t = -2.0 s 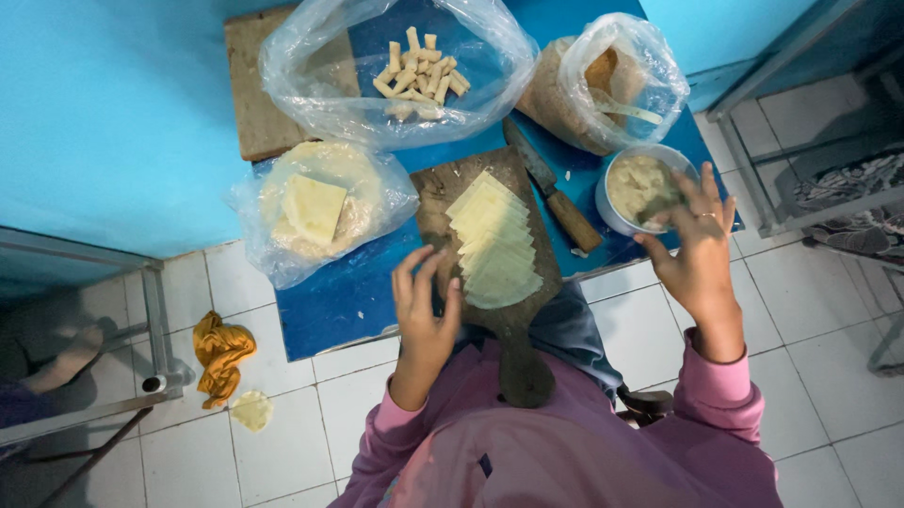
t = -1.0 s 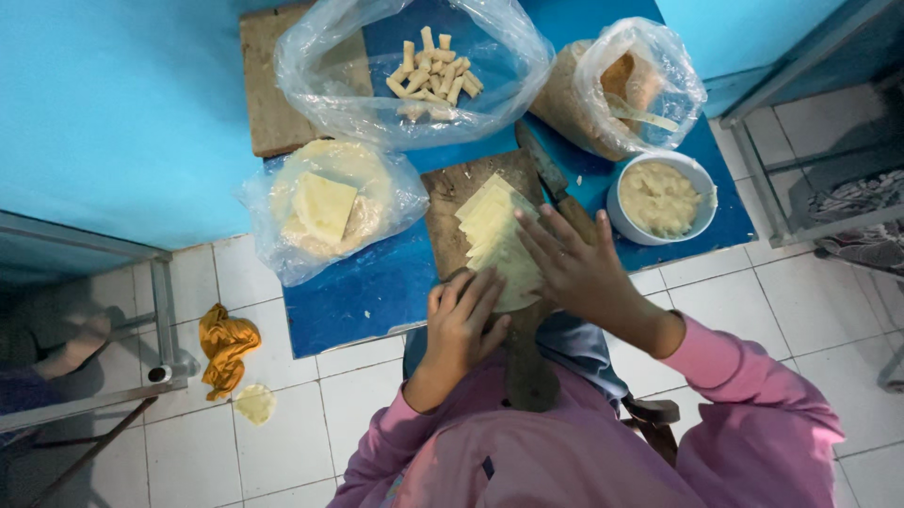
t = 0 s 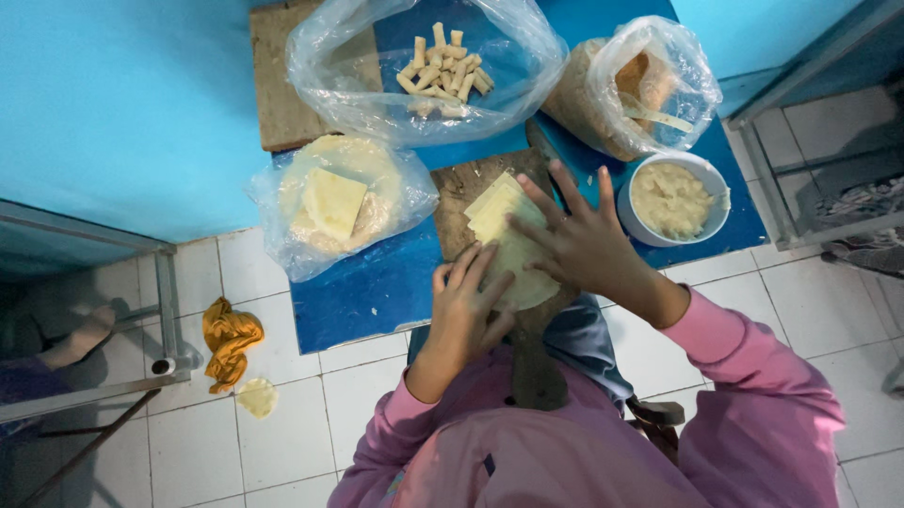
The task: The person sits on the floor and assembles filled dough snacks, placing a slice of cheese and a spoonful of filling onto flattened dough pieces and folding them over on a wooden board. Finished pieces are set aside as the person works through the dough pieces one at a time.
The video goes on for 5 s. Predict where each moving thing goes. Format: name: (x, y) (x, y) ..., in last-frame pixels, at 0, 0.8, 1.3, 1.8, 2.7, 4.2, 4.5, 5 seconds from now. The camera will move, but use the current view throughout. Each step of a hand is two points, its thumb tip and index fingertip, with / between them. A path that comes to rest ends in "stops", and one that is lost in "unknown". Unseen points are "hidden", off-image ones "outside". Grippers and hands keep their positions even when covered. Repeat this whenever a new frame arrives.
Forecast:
right hand: (531, 268)/(510, 219) (523, 213)/(503, 205) (534, 259)/(503, 216) (528, 235)/(509, 183) (525, 221)/(509, 176) (536, 287)/(506, 234) (530, 268)/(509, 207) (662, 132)/(673, 93)

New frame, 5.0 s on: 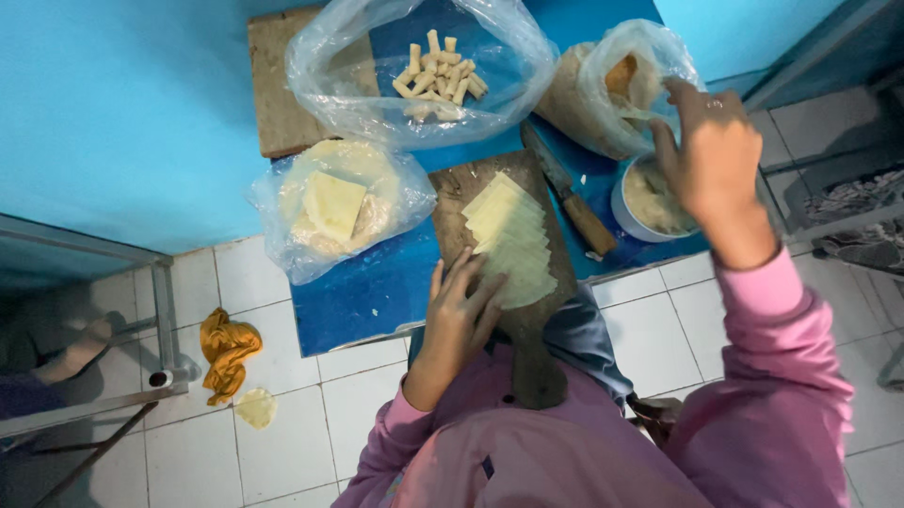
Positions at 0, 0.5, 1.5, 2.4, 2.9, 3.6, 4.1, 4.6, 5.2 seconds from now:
small pale plastic spoon: (640, 114) (634, 115) (645, 97) (540, 283) (529, 301) (639, 109) stops
left hand: (498, 304)/(505, 273) (497, 304)/(481, 290) (490, 304)/(479, 278) (488, 303)/(481, 277) (488, 301)/(481, 275) (508, 309)/(502, 288) (506, 310)/(511, 296) (505, 309)/(504, 289) (512, 324)/(508, 301)
right hand: (652, 132)/(662, 94) (648, 109)/(651, 81) (679, 72)/(697, 49) (580, 283)/(596, 271) (563, 347)/(574, 344) (575, 242)/(587, 206) (546, 300)/(555, 260) (520, 310)/(534, 288) (527, 311)/(527, 288)

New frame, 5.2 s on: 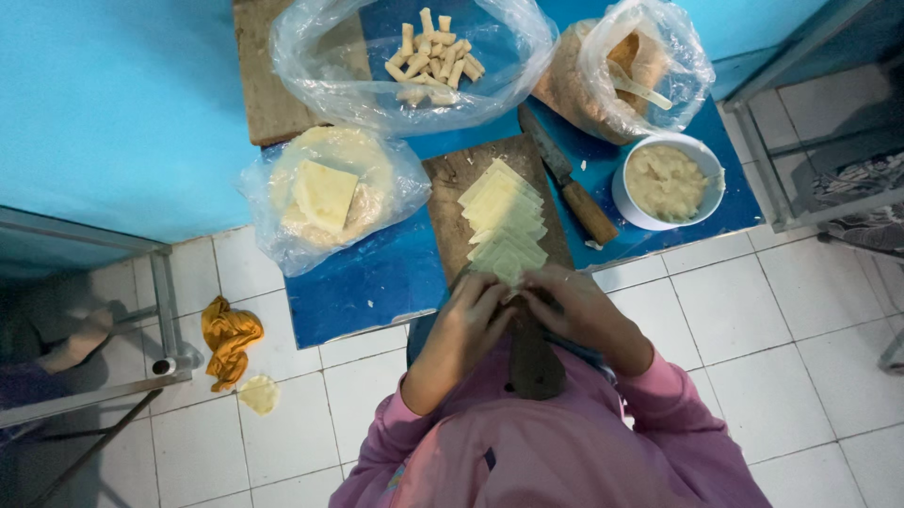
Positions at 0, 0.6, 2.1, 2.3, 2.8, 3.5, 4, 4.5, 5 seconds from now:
small pale plastic spoon: (643, 92) (643, 92) (643, 92) (643, 92) (643, 92) (643, 92) (633, 94) (639, 82) (682, 97)
thin pale dough wrapper: (513, 285) (510, 281) (497, 249) (497, 241) (494, 225) hidden hidden hidden hidden
left hand: (510, 313)/(507, 290) (498, 295)/(501, 282) (492, 262)/(490, 246) (485, 270)/(484, 234) (520, 277)/(486, 228) (494, 285)/(474, 264) (490, 282)/(479, 274) (495, 273)/(483, 263) (491, 285)/(480, 255)
right hand: (526, 300)/(525, 276) (521, 289)/(522, 271) (521, 270)/(505, 242) (515, 257)/(514, 237) (522, 277)/(508, 224) (641, 113)/(659, 80) (632, 106)/(647, 69) (665, 71)/(662, 37) (736, 91)/(751, 49)

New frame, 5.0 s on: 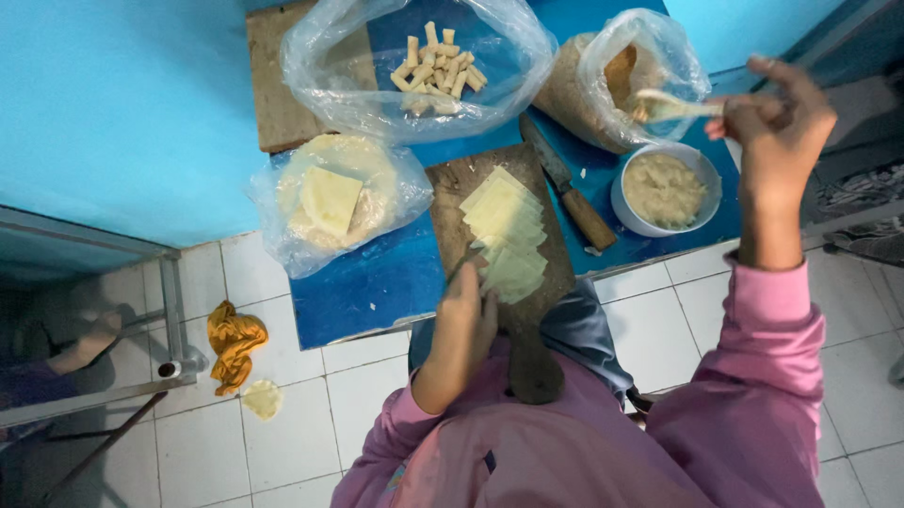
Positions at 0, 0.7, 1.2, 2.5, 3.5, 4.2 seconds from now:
small pale plastic spoon: (681, 107) (526, 283) (549, 257) (654, 109) stops
left hand: (493, 291)/(482, 261) (483, 284)/(473, 263) (488, 287)/(475, 269) (501, 298)/(499, 283) stops
right hand: (734, 102)/(749, 62) (565, 312)/(562, 303) (596, 293)/(618, 301) (520, 299)/(537, 269) (518, 299)/(518, 267) (514, 291)/(509, 262)

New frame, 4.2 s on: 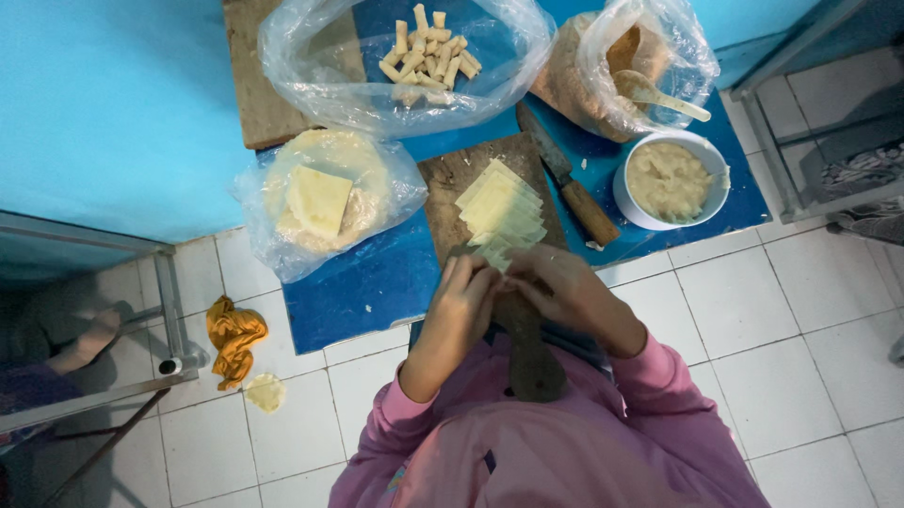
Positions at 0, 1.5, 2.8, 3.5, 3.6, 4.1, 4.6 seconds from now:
small pale plastic spoon: (665, 99) (665, 99) (665, 99) (638, 90) (643, 92) (692, 96) (531, 257)
thin pale dough wrapper: (501, 265) (497, 234) hidden hidden hidden hidden hidden
left hand: (493, 290)/(497, 274) (489, 274)/(480, 225) (492, 282)/(472, 256) (482, 272)/(470, 258) (483, 275)/(469, 265) (480, 271)/(470, 264) (473, 268)/(466, 265)
right hand: (514, 284)/(508, 255) (514, 245)/(521, 229) (629, 106)/(657, 58) (659, 83)/(656, 48) (671, 77)/(673, 42) (740, 91)/(766, 57) (571, 247)/(576, 220)

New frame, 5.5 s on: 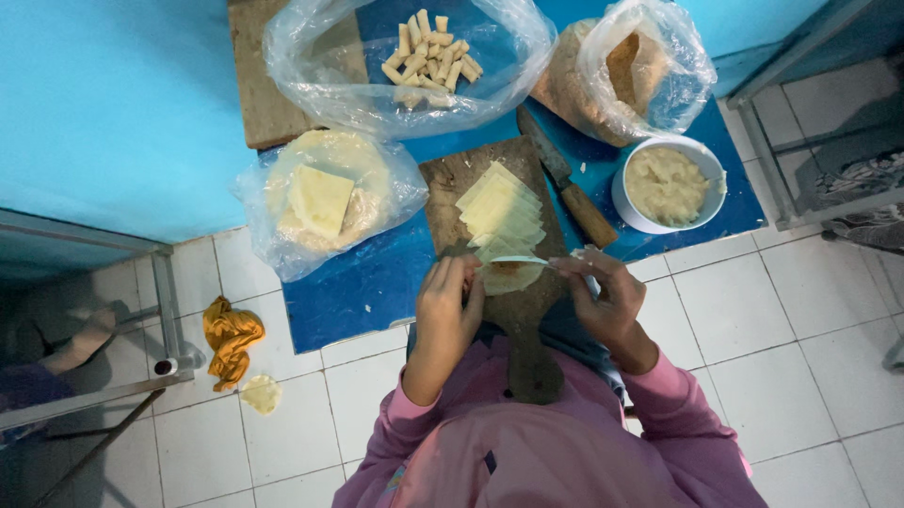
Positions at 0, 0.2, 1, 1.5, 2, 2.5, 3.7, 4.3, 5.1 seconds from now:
small pale plastic spoon: (525, 260) (525, 261) (525, 266) (600, 203) (656, 90) stops
left hand: (478, 279)/(475, 269) (482, 279)/(477, 266) (498, 277)/(477, 251) (479, 282)/(475, 263) (484, 284)/(480, 268) (491, 287)/(498, 273) (502, 300)/(499, 280) (494, 278)/(497, 267) (496, 284)/(492, 267)
right hand: (569, 267)/(583, 253) (567, 270)/(582, 254) (571, 271)/(581, 260) (649, 217)/(671, 186) (590, 205)/(616, 163) (534, 281)/(548, 244) (517, 297)/(508, 271) (520, 281)/(516, 245) (514, 284)/(510, 255)

